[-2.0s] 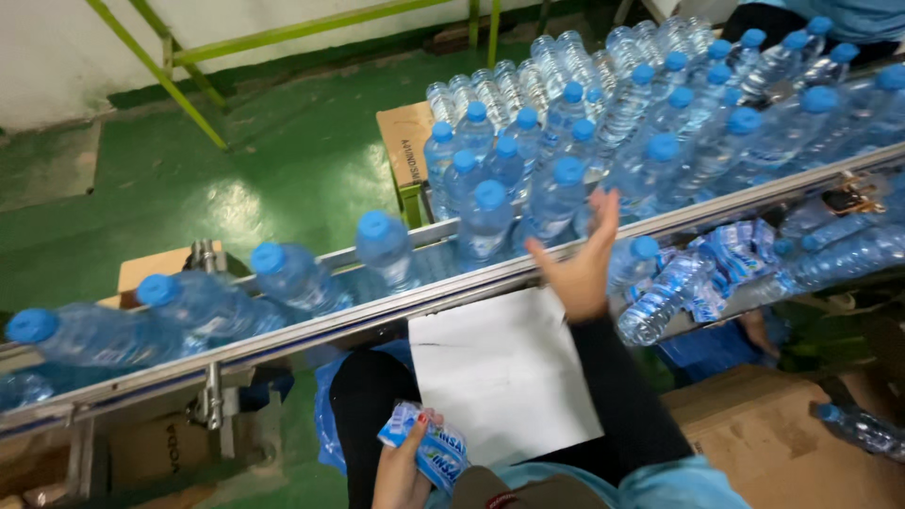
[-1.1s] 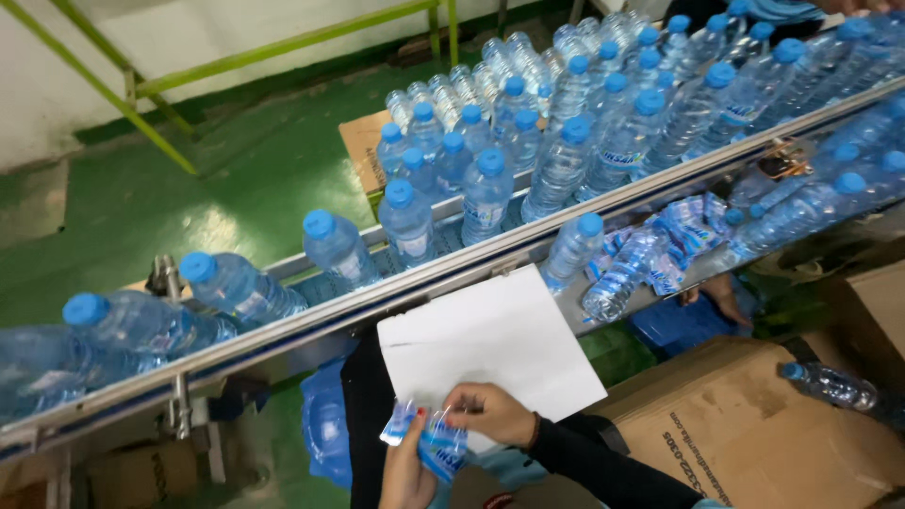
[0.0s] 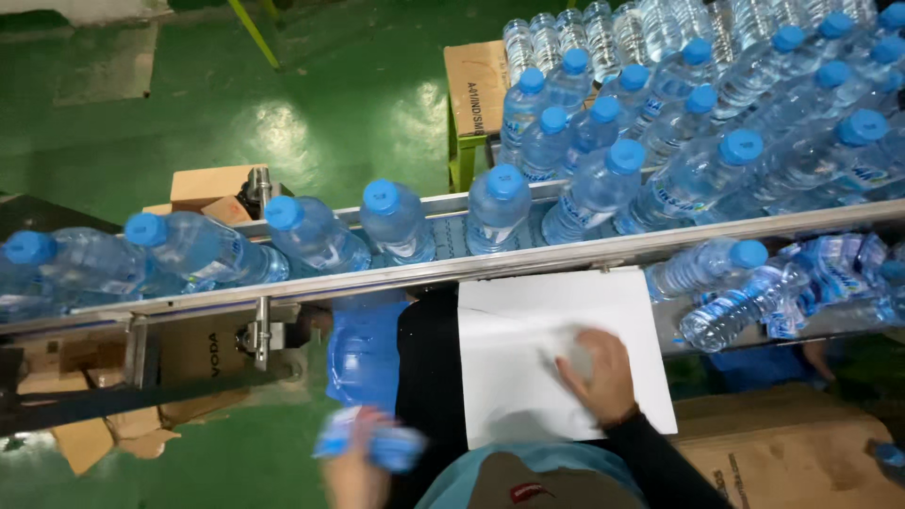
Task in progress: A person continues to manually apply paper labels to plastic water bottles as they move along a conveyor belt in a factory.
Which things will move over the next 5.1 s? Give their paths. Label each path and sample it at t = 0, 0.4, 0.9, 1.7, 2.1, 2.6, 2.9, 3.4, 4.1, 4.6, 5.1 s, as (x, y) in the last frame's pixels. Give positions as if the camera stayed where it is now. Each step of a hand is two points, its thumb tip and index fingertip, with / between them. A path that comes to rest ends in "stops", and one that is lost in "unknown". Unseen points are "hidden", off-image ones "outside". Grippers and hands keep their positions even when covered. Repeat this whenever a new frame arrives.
stack of blue bottle labels: (373, 440) (459, 412) (480, 433) (487, 428) (489, 418) (489, 379) (509, 386) (495, 391) (481, 377) (496, 388) (487, 386)
blue sleeve label: hidden hidden hidden (592, 175) (536, 193) hidden hidden hidden hidden hidden hidden
blue sleeve label: hidden hidden hidden hidden hidden hidden (612, 295) (571, 154) hidden hidden hidden
left hand: (368, 421)/(374, 415) (465, 398)/(464, 393) (487, 416)/(485, 403) (487, 407)/(489, 398) (489, 405)/(495, 388) (505, 362)/(488, 367) (510, 365)/(511, 360) (496, 373)/(498, 365) (491, 361)/(483, 355) (493, 373)/(503, 362) (492, 368)/(488, 364)
right hand: (572, 350)/(600, 332) (504, 431)/(503, 384) (516, 436)/(515, 431) (574, 188)/(632, 143) (514, 220)/(580, 156) (523, 393)/(537, 395) (646, 321)/(636, 319) (576, 176)/(600, 148) (513, 389)/(516, 385) (662, 188)/(670, 194) (539, 301)/(570, 259)

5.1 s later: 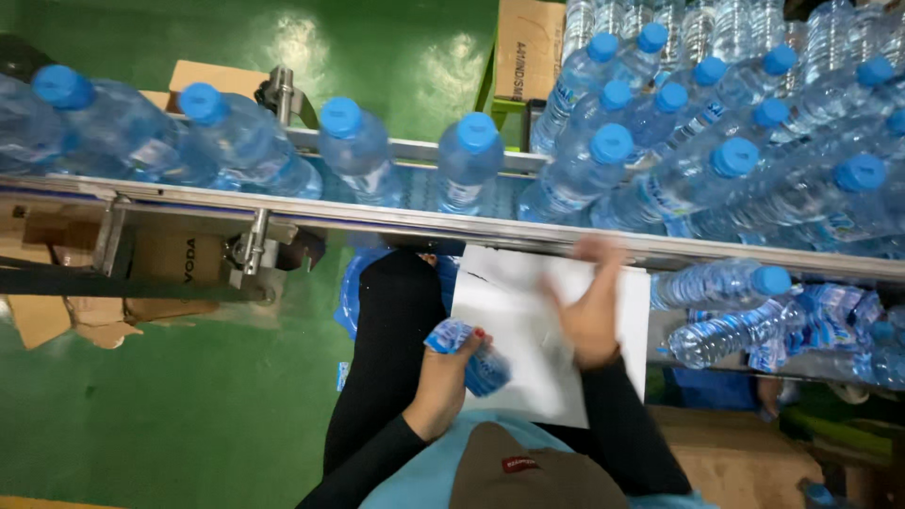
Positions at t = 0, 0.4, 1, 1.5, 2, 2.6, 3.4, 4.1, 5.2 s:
stack of blue bottle labels: (470, 356) (492, 368) (474, 377) (453, 370) (458, 352) (426, 370) (453, 371) (459, 363) (488, 345)
blue sleeve label: hidden (566, 342) (678, 163) hidden hidden hidden hidden hidden hidden
left hand: (479, 340)/(475, 335) (496, 350)/(500, 341) (474, 356)/(485, 345) (459, 346)/(459, 341) (458, 339)/(459, 329) (424, 357)/(429, 340) (453, 359)/(460, 342) (469, 343)/(470, 338) (486, 330)/(495, 319)
right hand: (546, 284)/(587, 249) (588, 355)/(582, 351) (647, 182)/(732, 150) (545, 238)/(618, 202) (478, 362)/(483, 358) (632, 177)/(710, 157) (577, 319)/(567, 299) (609, 221)/(724, 200) (584, 197)/(687, 156)

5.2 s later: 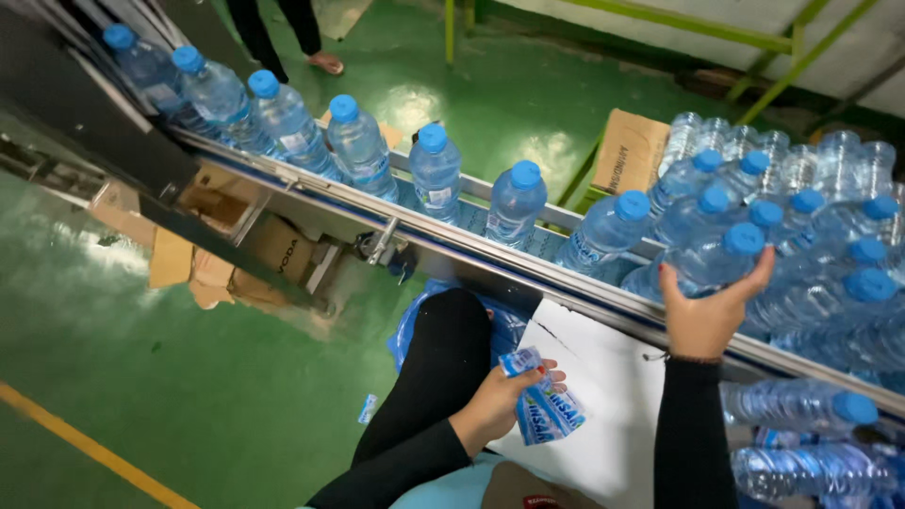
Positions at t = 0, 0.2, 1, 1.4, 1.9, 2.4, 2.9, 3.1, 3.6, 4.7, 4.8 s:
stack of blue bottle labels: (542, 396) (527, 382) (524, 388) (511, 380) (521, 388) (485, 385) (465, 391) (456, 397) (438, 365) (326, 173) (311, 215)
blue sleeve label: hidden hidden hidden hidden (724, 255) (613, 208) (540, 200) (511, 196) hidden hidden hidden
left hand: (544, 380)/(553, 375) (539, 369)/(535, 364) (536, 370)/(540, 362) (529, 367)/(520, 361) (523, 375)/(527, 364) (487, 365)/(492, 361) (466, 371)/(474, 364) (457, 380)/(465, 370) (449, 356)/(447, 351) (370, 185)/(317, 161) (353, 225)/(321, 201)
right hand: (669, 277)/(776, 259) (630, 325)/(677, 316) (664, 264)/(738, 247) (550, 383)/(565, 364) (700, 270)/(717, 268) (579, 229)/(608, 225) (520, 210)/(562, 183) (493, 207)/(538, 184) (446, 377)/(464, 354) (494, 241)/(572, 189) (491, 264)/(560, 215)

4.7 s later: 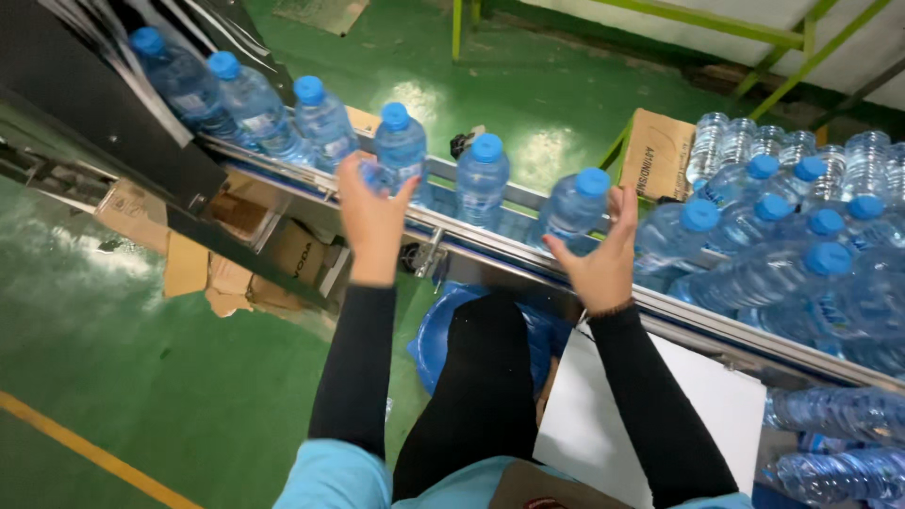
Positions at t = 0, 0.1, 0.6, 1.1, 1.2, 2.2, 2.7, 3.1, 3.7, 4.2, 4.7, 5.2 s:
stack of blue bottle labels: (375, 177) (362, 221) (529, 359) (523, 364) (521, 362) (561, 379) (581, 382) (590, 385) (572, 374) (586, 386) (558, 372) (617, 397)
blue sleeve label: hidden hidden hidden (636, 223) (616, 228) hidden hidden hidden hidden hidden hidden hidden
blue sleeve label: hidden hidden hidden hidden hidden hidden (602, 382) outside hidden hidden hidden hidden
left hand: (419, 189)/(366, 164) (403, 231)/(372, 207) (551, 347)/(542, 338) (533, 348)/(535, 339) (527, 346)/(530, 337) (571, 360)/(574, 353) (607, 369)/(602, 365) (592, 372)/(596, 357) (587, 360)/(581, 355) (594, 366)/(596, 357) (583, 363)/(574, 359) (627, 382)/(626, 375)
right hand: (550, 246)/(638, 194) (550, 270)/(626, 220) (561, 368)/(561, 366) (612, 237)/(675, 217) (590, 246)/(669, 206) (656, 262)/(733, 234) (614, 386)/(617, 380) (897, 297)/(895, 313) (618, 369)/(637, 345) (763, 270)/(780, 286) (596, 386)/(613, 361) (860, 304)/(858, 317)

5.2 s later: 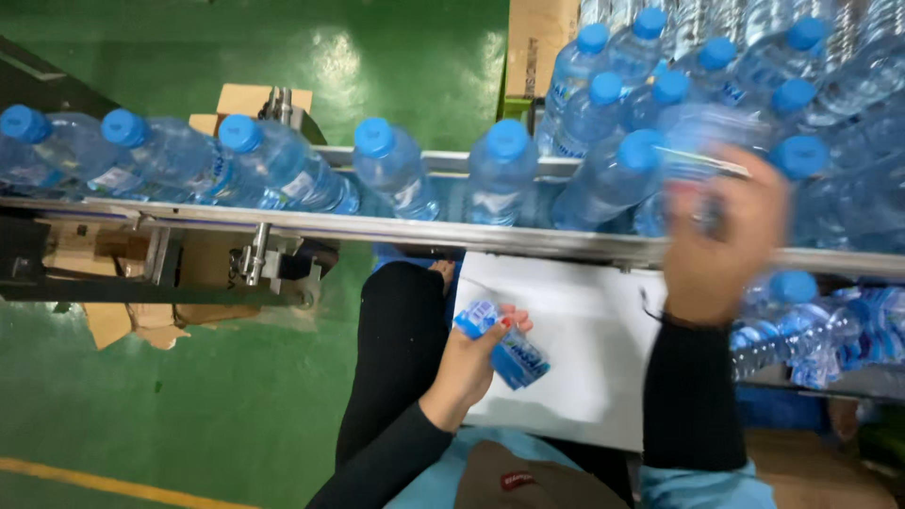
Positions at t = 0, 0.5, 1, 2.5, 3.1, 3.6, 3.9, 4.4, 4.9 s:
stack of blue bottle labels: (502, 345) (484, 332) (455, 262) (438, 335) (460, 330) (344, 227) (401, 299) (509, 322) (489, 343)
blue sleeve label: hidden hidden hidden hidden (513, 309) (539, 181) hidden hidden hidden
left hand: (505, 328)/(512, 318) (492, 317)/(491, 312) (495, 270)/(423, 215) (432, 316)/(438, 303) (462, 314)/(463, 290) (377, 218)/(293, 188) (400, 287)/(393, 266) (496, 309)/(495, 299) (488, 316)/(491, 317)
right hand: (676, 197)/(684, 209) (519, 317)/(552, 274) (698, 201)/(690, 208) (471, 199)/(535, 144) (548, 313)/(545, 303) (511, 195)/(577, 156) (483, 276)/(539, 218) (549, 335)/(544, 332) (827, 207)/(829, 212)

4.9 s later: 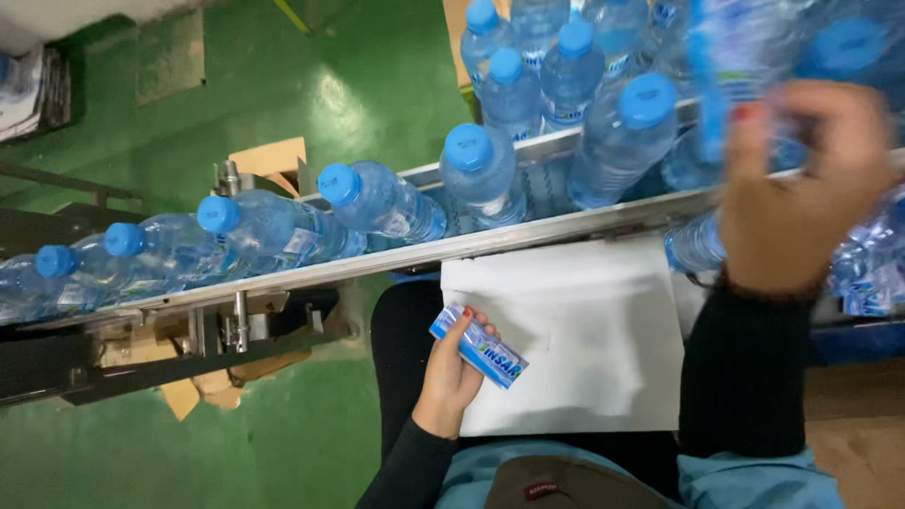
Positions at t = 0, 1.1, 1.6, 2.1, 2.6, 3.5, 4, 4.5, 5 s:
stack of blue bottle labels: (479, 348) (460, 378) (459, 374) (439, 349) (304, 279) (449, 374) (466, 417) (472, 421) (446, 397)
left hand: (471, 321)/(476, 321) (453, 369)/(461, 346) (453, 358)/(460, 346) (440, 337)/(439, 333) (337, 271)/(261, 251) (455, 345)/(449, 325) (461, 393)/(458, 368) (467, 409)/(472, 385) (436, 376)/(448, 369)
right hand: (755, 124)/(762, 129) (448, 220)/(496, 138) (476, 212)/(534, 146) (477, 352)/(474, 340) (441, 173)/(464, 173) (454, 417)/(468, 378) (490, 434)/(494, 423) (589, 173)/(591, 182) (452, 219)/(518, 139)

